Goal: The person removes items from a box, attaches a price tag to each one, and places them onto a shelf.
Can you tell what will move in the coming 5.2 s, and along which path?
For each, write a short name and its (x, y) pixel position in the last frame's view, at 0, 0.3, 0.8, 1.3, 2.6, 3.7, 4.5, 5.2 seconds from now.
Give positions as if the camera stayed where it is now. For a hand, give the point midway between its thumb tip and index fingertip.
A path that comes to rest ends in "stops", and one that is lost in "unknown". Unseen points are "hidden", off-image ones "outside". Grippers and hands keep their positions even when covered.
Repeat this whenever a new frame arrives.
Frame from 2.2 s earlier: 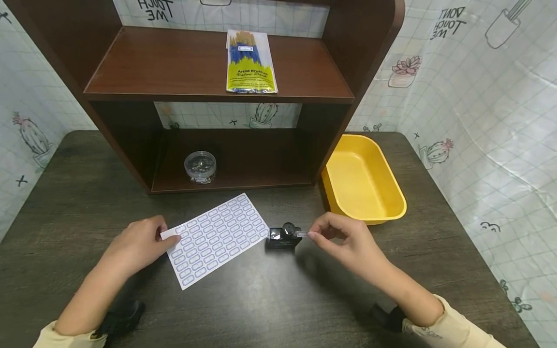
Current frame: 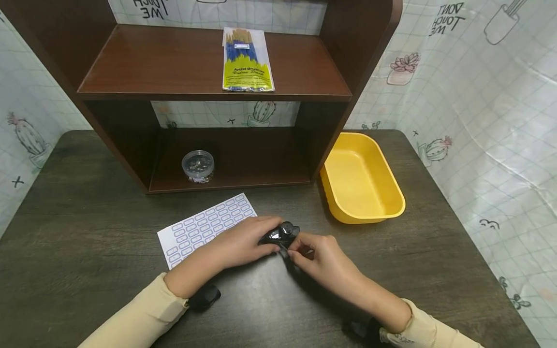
left hand: (292, 239) (292, 241) (292, 240) (292, 238) (291, 238) (290, 238) (271, 215) (137, 136)
right hand: (300, 254) (299, 254) (298, 254) (299, 252) (296, 233) stops

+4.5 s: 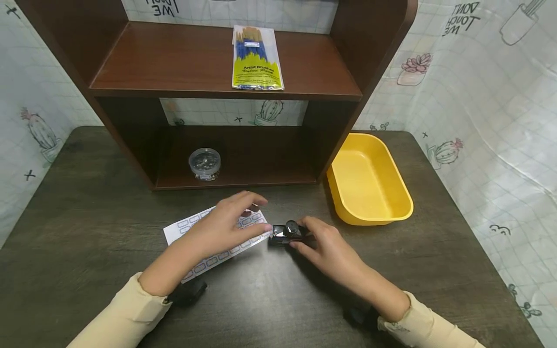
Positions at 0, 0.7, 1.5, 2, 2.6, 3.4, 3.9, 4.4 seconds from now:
small black tape dispenser: (287, 234) (287, 234) (287, 234) (287, 201) (286, 168) stops
small price tag sticker: hidden hidden hidden (286, 207) (283, 174) stops
left hand: (277, 214) (147, 133) (135, 126) stops
right hand: (301, 237) (302, 237) (301, 237) (304, 201) (301, 167) stops

